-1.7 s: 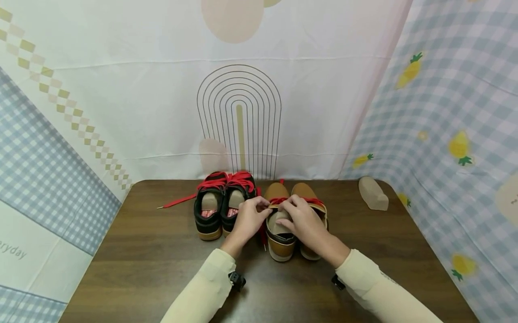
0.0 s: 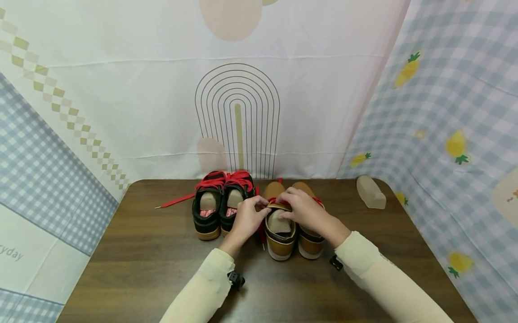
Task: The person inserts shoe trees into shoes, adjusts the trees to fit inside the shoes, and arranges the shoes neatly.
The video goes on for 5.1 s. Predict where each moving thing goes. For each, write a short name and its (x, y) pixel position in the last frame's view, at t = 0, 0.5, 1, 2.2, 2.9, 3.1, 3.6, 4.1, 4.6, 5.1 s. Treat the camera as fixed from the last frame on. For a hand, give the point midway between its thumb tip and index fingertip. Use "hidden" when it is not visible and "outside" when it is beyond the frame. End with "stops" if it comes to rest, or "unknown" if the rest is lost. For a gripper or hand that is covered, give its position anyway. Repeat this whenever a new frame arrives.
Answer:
left hand: (273, 206) (272, 206) (272, 206) (272, 206) (271, 207) (271, 207) (268, 205) (270, 203) (293, 202) (305, 199)
right hand: (279, 211) (278, 211) (277, 211) (277, 206) (288, 210) (297, 210) (330, 208) (360, 202) (371, 196) (374, 192)

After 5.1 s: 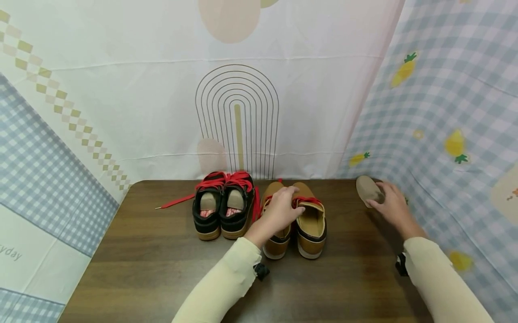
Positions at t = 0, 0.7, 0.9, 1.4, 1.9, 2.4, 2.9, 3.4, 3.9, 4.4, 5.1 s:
beige shoe tree: (370, 192) (370, 192) (370, 191) (370, 192) (370, 191) (370, 191) (370, 192) (370, 193) (366, 194) (362, 196) (353, 199)
right hand: (373, 191) (377, 192) (376, 193) (377, 195) (378, 195) (377, 195) (379, 196) (379, 196) (376, 200) (373, 202) (366, 203)

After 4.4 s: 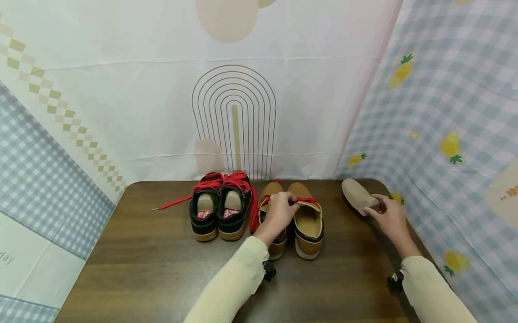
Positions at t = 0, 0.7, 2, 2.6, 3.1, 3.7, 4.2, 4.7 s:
beige shoe tree: (359, 196) (350, 199) (343, 205) (340, 210) (334, 217) (330, 225) (324, 230) (318, 226)
right hand: (370, 202) (363, 203) (357, 207) (352, 209) (348, 216) (343, 225) (335, 231) (328, 227)

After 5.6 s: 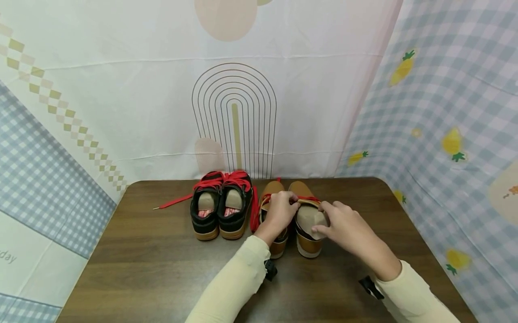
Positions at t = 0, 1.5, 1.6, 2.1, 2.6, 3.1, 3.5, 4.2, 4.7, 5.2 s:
right hand: (317, 221) (310, 212) (309, 212) (313, 212) (310, 207) stops

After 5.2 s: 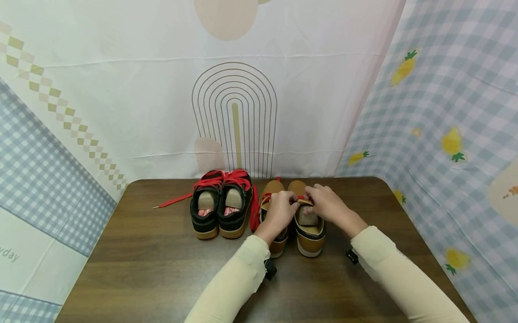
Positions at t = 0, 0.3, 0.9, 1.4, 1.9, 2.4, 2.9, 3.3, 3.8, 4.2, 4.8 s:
left hand: (301, 202) (301, 202) (301, 202) (301, 202) (302, 202) (302, 202) (291, 195) (270, 199) (265, 213) stops
right hand: (308, 208) (308, 208) (308, 207) (309, 205) (310, 205) (311, 204) (315, 203) (323, 206) (323, 214) (317, 216) (313, 214)

